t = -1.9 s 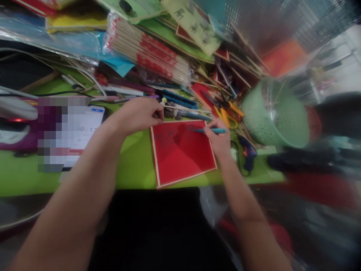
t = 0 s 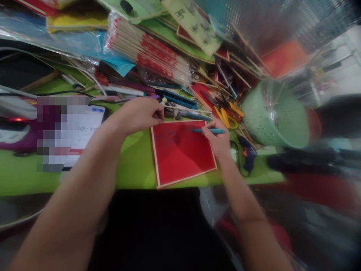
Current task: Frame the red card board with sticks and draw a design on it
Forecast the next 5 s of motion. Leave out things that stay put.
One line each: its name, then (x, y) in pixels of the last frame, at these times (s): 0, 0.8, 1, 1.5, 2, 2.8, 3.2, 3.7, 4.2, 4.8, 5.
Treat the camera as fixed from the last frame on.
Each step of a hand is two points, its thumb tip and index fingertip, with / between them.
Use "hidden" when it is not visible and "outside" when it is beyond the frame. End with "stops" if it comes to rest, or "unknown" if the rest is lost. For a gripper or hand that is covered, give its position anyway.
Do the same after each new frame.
teal marker pen: (209, 131) (230, 119) (227, 110) (217, 119) (213, 120) (207, 126) (203, 127) (203, 128) (201, 127) (199, 128) (197, 127)
left hand: (159, 121)/(160, 121) (213, 183)/(217, 170) (214, 190)/(225, 172) (210, 184)/(224, 174) (223, 176)/(223, 174) (216, 186)/(226, 173) (213, 190)/(227, 172) stops
right hand: (203, 128)/(206, 131) (224, 116)/(225, 113) (223, 108)/(222, 107) (214, 118)/(214, 115) (209, 121)/(207, 118) (199, 125)/(202, 125) (195, 127)/(198, 127) (195, 127)/(197, 127) (193, 127)/(195, 127) (190, 127)/(193, 128) (188, 127)/(192, 127)

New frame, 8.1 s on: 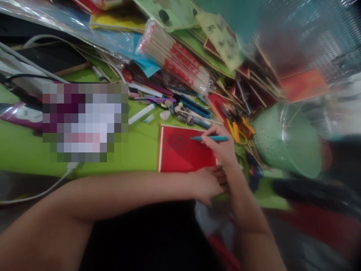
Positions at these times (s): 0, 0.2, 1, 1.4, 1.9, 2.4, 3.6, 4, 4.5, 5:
teal marker pen: (210, 139) (212, 137) (207, 137) (207, 137) (207, 139) (208, 140) (209, 139) (209, 139) (223, 136) (223, 149)
left hand: (212, 204)/(231, 188) (211, 204)/(230, 188) (212, 205)/(230, 188) (213, 205)/(230, 187) (213, 206)/(229, 188) (212, 206)/(230, 187) (212, 203)/(229, 187) (212, 205)/(229, 188) (211, 204)/(230, 188) (228, 225)/(221, 213)
right hand: (201, 136)/(204, 138) (203, 134)/(205, 136) (199, 136)/(202, 136) (198, 136)/(201, 136) (198, 137)/(201, 138) (200, 137)/(204, 139) (201, 136)/(204, 138) (201, 136)/(204, 138) (214, 132)/(216, 134) (215, 146)/(219, 146)

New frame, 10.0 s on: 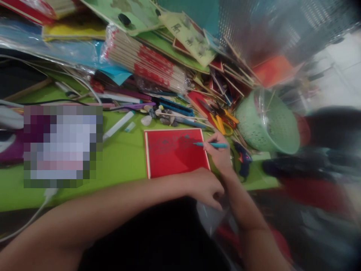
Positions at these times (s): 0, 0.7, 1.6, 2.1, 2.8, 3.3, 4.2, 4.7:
teal marker pen: (210, 145) (225, 138) (235, 142) (239, 141) (215, 127) (204, 110) (219, 121) (222, 123)
left hand: (222, 211)/(214, 203) (226, 213)/(217, 203) (196, 194)/(207, 176) (187, 200)/(196, 181) (178, 130)/(180, 123) (175, 116)/(179, 107) (164, 121)/(166, 123) (165, 121)/(163, 121)
right hand: (203, 142)/(207, 145) (218, 134)/(220, 135) (232, 135)/(230, 139) (236, 135)/(234, 136) (209, 127)/(204, 120) (199, 110)/(196, 107) (213, 122)/(207, 115) (216, 123)/(210, 115)

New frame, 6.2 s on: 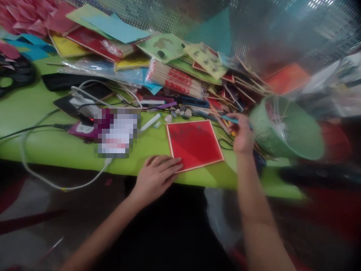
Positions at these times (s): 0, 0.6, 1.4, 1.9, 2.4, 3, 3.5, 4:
teal marker pen: (234, 121) (215, 141) (208, 146) (201, 149) (199, 150) (198, 151) (203, 150) (208, 148)
left hand: (176, 172)/(184, 166) (177, 171)/(180, 153) (179, 176)/(186, 168) stops
right hand: (240, 117)/(229, 117) (219, 138)/(210, 138) (203, 143)/(203, 143) (194, 146)/(199, 148) (192, 147)/(196, 150) (191, 147)/(195, 151) (197, 146)/(201, 149) (202, 144)/(206, 148)

